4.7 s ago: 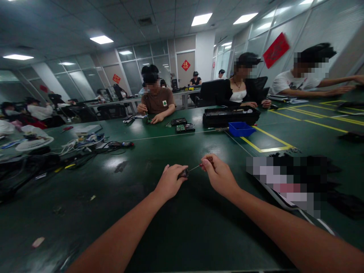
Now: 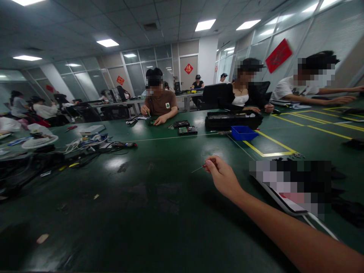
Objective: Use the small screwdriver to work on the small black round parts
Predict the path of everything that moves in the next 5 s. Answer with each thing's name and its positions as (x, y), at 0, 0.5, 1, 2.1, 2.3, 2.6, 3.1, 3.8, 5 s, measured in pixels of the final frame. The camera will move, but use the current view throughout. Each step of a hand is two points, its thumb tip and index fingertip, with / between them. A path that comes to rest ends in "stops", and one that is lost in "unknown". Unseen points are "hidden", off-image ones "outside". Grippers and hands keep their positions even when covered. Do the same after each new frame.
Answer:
small red-handled screwdriver: (204, 167) (203, 166) (203, 167) (201, 166) (201, 166) (202, 167) (202, 169) (207, 164) (211, 159)
small black round part: hidden hidden (78, 169) (184, 172) (184, 171) (185, 172) (185, 173) (188, 173) (195, 175)
right hand: (207, 161)/(204, 164) (207, 161)/(204, 163) (206, 162)/(203, 164) (205, 162)/(203, 163) (204, 163)/(203, 165) (205, 166)/(201, 166) (207, 163)/(202, 166) (212, 155)/(210, 160) (221, 152)/(216, 155)

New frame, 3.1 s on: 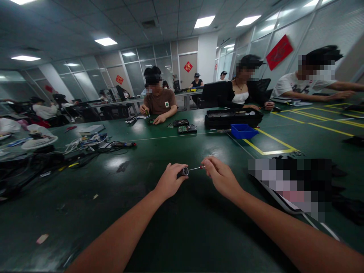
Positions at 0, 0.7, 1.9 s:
small red-handled screwdriver: (201, 168) (206, 163) (211, 157)
small black round part: (184, 172) (187, 172) (194, 174)
left hand: (187, 176)/(189, 166) (188, 177)/(191, 167) (199, 178)/(199, 174)
right hand: (206, 162)/(201, 165) (212, 154)/(209, 159) (220, 151)/(215, 154)

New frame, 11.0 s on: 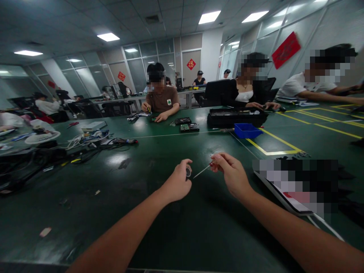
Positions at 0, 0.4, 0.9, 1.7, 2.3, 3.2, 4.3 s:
right hand: (215, 155)/(211, 159) (208, 159)/(205, 160) (210, 159)/(206, 160) (205, 166)/(201, 164) (211, 156)/(208, 160) (205, 167)/(201, 166) (210, 158)/(207, 163)

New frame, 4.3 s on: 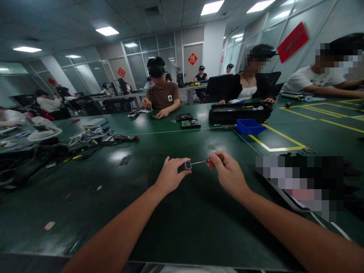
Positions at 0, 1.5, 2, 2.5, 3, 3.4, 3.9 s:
right hand: (212, 154)/(209, 159) (208, 161)/(205, 164) (210, 159)/(208, 162) (209, 158)/(207, 157) (210, 157)/(206, 158) (208, 159)/(207, 160) (213, 151)/(210, 154)

